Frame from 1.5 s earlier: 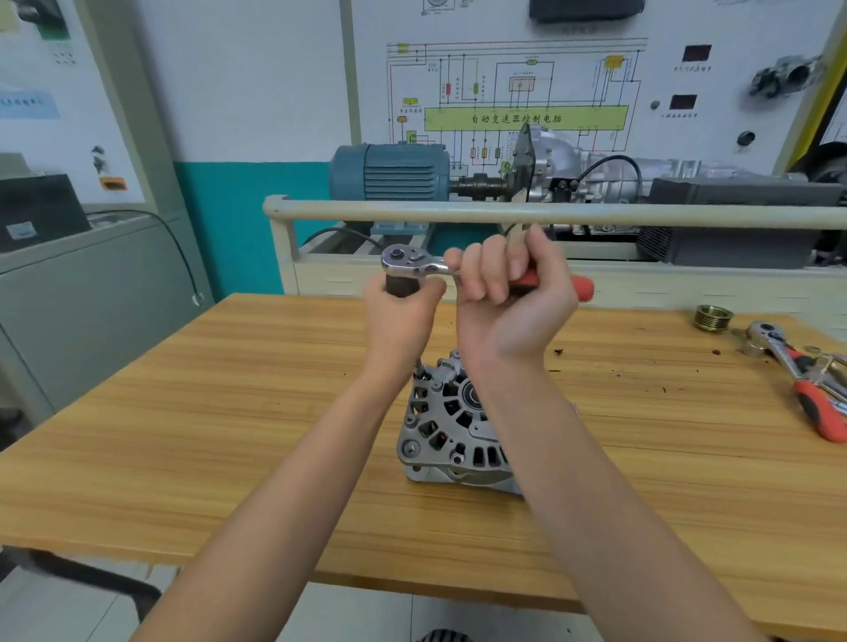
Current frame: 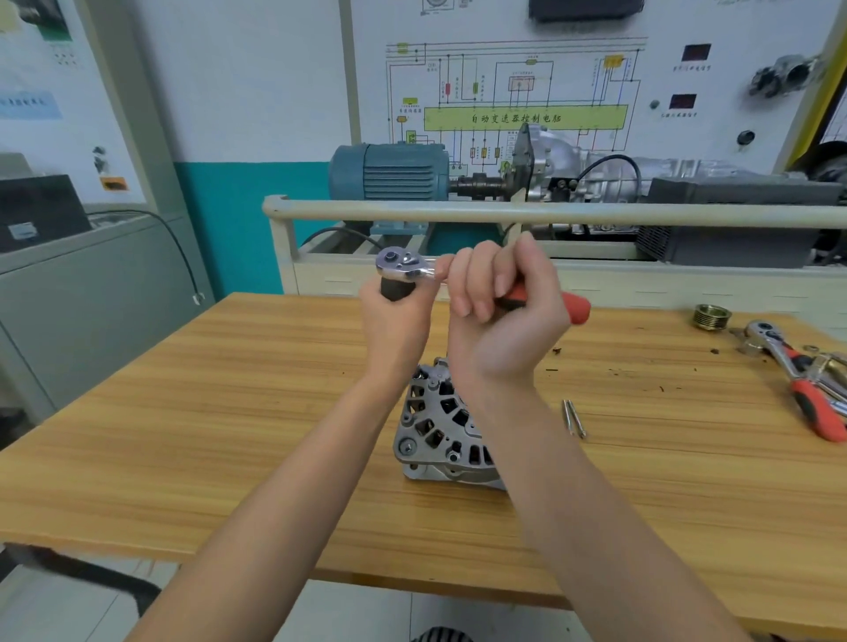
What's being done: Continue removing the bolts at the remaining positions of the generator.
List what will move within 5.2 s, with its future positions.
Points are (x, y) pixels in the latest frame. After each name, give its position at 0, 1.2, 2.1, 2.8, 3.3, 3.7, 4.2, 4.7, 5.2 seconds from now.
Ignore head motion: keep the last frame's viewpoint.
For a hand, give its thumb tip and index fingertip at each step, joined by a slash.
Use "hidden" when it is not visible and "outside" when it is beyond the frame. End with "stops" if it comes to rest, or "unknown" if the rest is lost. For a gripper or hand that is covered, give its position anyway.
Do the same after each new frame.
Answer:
red-handled ratchet wrench with socket extension: (431, 269) (440, 251) (434, 268) (443, 264) (437, 260) (422, 273) (442, 254) (439, 261) (424, 279)
left hand: (436, 278)/(424, 292) (459, 303)/(425, 320) (439, 294)/(425, 307) (450, 305)/(425, 321) (453, 320)/(427, 326) (429, 282)/(422, 290) (451, 300)/(420, 315) (454, 313)/(426, 326) (430, 285)/(426, 295)
right hand: (499, 238)/(501, 294) (483, 188)/(512, 219) (503, 226)/(512, 276) (506, 212)/(525, 253) (496, 204)/(518, 240) (487, 249)/(489, 295) (496, 200)/(518, 232) (493, 199)/(519, 235) (493, 242)/(492, 290)

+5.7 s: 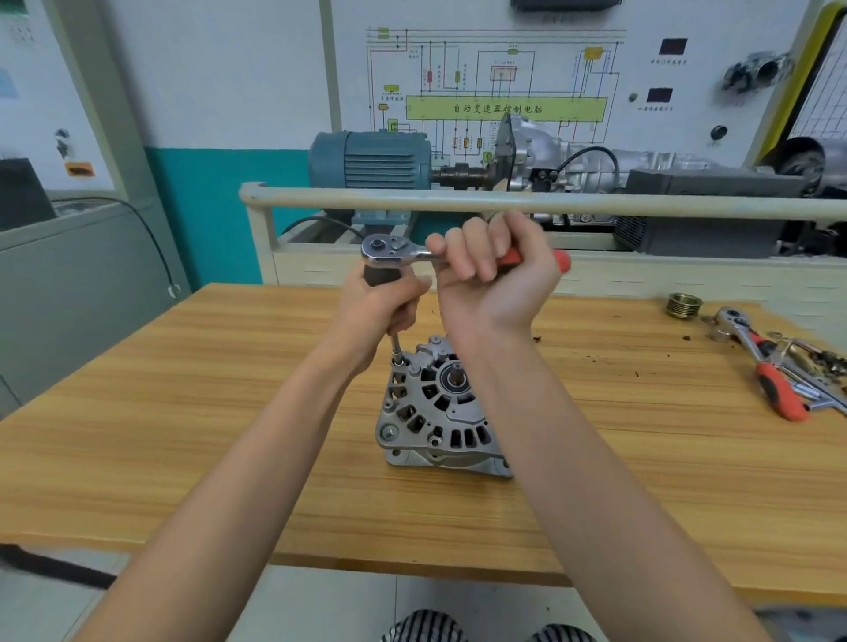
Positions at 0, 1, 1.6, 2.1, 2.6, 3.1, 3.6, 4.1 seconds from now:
red-handled ratchet wrench with socket extension: (422, 253) (402, 262) (422, 256) (431, 235) (409, 249) (400, 255) (417, 239) (412, 248)
left hand: (429, 285)/(407, 300) (418, 274)/(409, 286) (423, 279)/(414, 297) (444, 291)/(409, 303) (421, 281)/(406, 289) (410, 267)/(402, 271) (434, 291)/(403, 307) (423, 283)/(400, 293)
right hand: (488, 210)/(499, 255) (472, 222)/(475, 278) (490, 216)/(496, 263) (470, 176)/(501, 204) (473, 197)/(480, 253) (468, 220)/(471, 268) (461, 173)/(491, 206) (477, 191)/(496, 241)

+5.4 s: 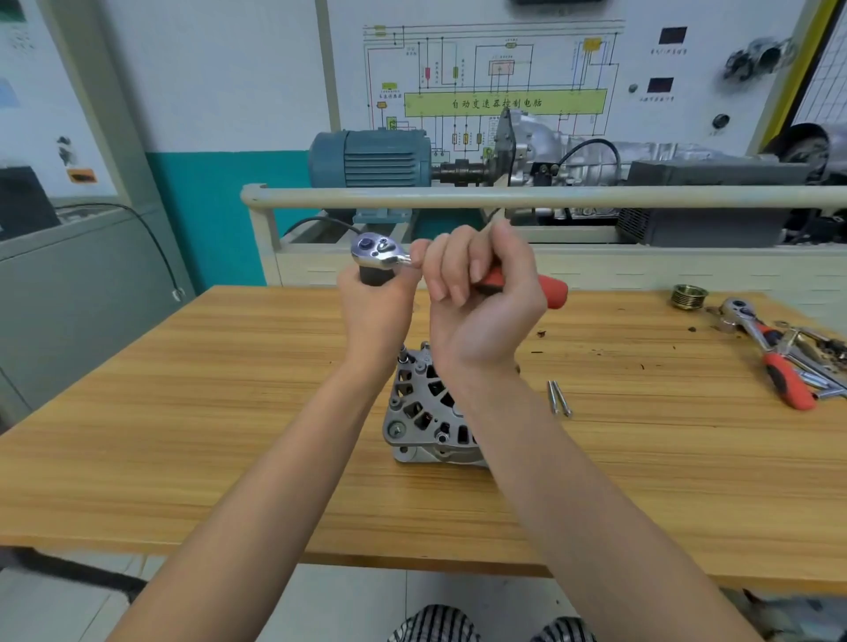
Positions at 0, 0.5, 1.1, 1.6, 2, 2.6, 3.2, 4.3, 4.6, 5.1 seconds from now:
red-handled ratchet wrench with socket extension: (408, 259) (426, 242) (417, 231) (405, 252) (422, 234) (417, 233) (416, 237) (411, 256) (413, 244) (408, 257)
left hand: (418, 265)/(411, 268) (442, 288)/(411, 304) (436, 287)/(402, 299) (421, 258)/(411, 267) (434, 275)/(407, 286) (441, 289)/(406, 301) (428, 281)/(404, 291) (417, 278)/(405, 284) (425, 277)/(405, 288) (420, 271)/(403, 277)
right hand: (476, 220)/(477, 280) (477, 185)/(503, 218) (457, 168)/(489, 193) (467, 221)/(472, 269) (479, 182)/(500, 216) (462, 170)/(492, 199) (470, 179)/(495, 216) (479, 219)/(484, 273) (479, 190)/(495, 239) (476, 227)/(480, 278)

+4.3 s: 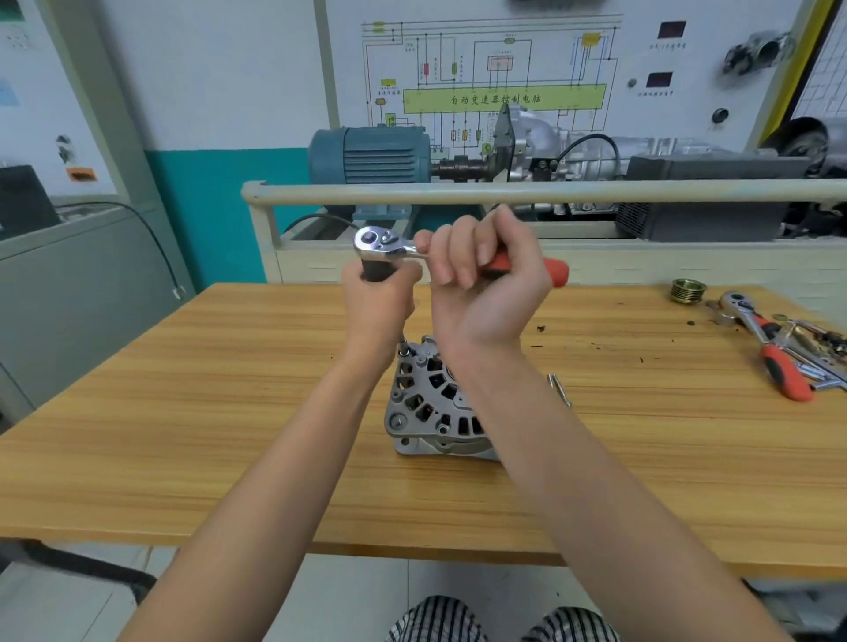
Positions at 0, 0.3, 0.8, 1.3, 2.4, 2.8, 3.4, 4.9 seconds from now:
red-handled ratchet wrench with socket extension: (412, 249) (414, 237) (409, 249) (425, 230) (412, 249) (418, 230) (423, 222) (428, 230)
left hand: (418, 271)/(406, 277) (425, 270)/(406, 281) (421, 264)/(404, 270) (441, 289)/(404, 295) (424, 259)/(409, 269) (434, 279)/(414, 298) (443, 283)/(411, 302) (446, 285)/(415, 297)
right hand: (479, 211)/(484, 264) (479, 183)/(494, 230) (476, 219)/(479, 269) (478, 172)/(503, 205) (477, 215)/(480, 264) (471, 172)/(498, 202) (467, 161)/(499, 188) (468, 169)/(502, 193)

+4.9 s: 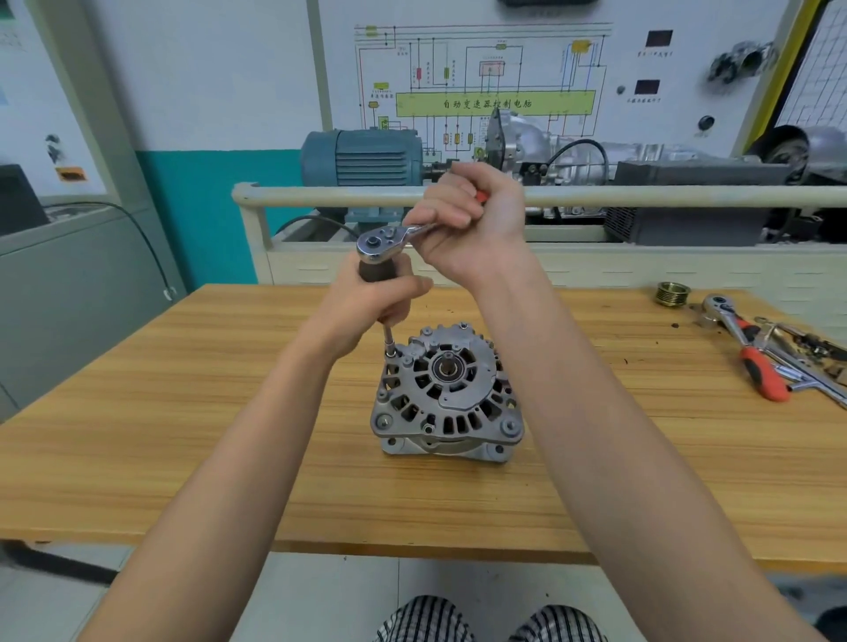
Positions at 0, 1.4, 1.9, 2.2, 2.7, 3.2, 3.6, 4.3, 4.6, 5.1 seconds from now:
red-handled ratchet wrench with socket extension: (410, 233) (404, 229) (399, 241) (404, 232) (405, 234) (382, 256) (406, 228) (402, 225) (403, 229) (382, 251)
left hand: (429, 286)/(398, 298) (424, 289)/(394, 297) (412, 272)/(393, 278) (423, 283)/(391, 293) (420, 278)/(395, 290) (397, 260)/(389, 264) (430, 284)/(392, 294) (423, 275)/(388, 285) (412, 267)/(386, 276) (401, 258)/(389, 261)
right hand: (450, 174)/(481, 197) (449, 168)/(477, 196) (463, 190)/(475, 237) (451, 175)/(477, 204) (460, 179)/(484, 213) (448, 221)/(448, 276) (445, 169)/(475, 194) (447, 169)/(473, 189) (457, 167)/(479, 199) (442, 225)/(443, 271)

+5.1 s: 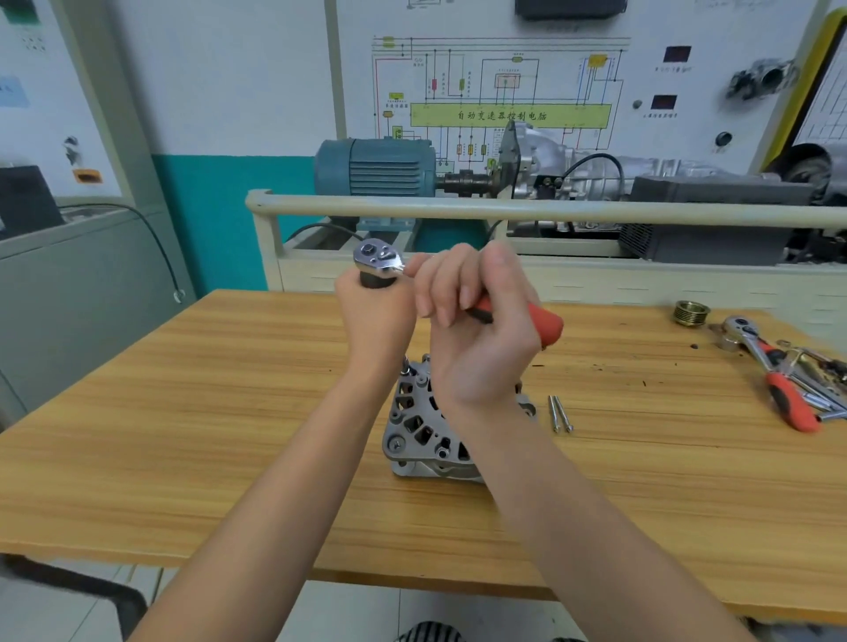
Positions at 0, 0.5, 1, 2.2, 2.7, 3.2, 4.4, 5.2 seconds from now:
red-handled ratchet wrench with socket extension: (404, 270) (423, 242) (424, 241) (431, 256) (430, 235) (430, 243) (424, 252) (417, 253)
left hand: (420, 276)/(408, 278) (437, 289)/(403, 298) (446, 293)/(422, 302) (426, 269)/(412, 275) (452, 298)/(414, 309) (444, 286)/(414, 296) (426, 264)/(412, 269) (421, 264)/(411, 268)
right hand: (471, 247)/(473, 297) (478, 180)/(503, 209) (484, 168)/(508, 207) (504, 218)/(514, 271) (486, 159)/(512, 195) (491, 177)/(519, 218) (498, 211)/(508, 265) (478, 208)/(488, 264)

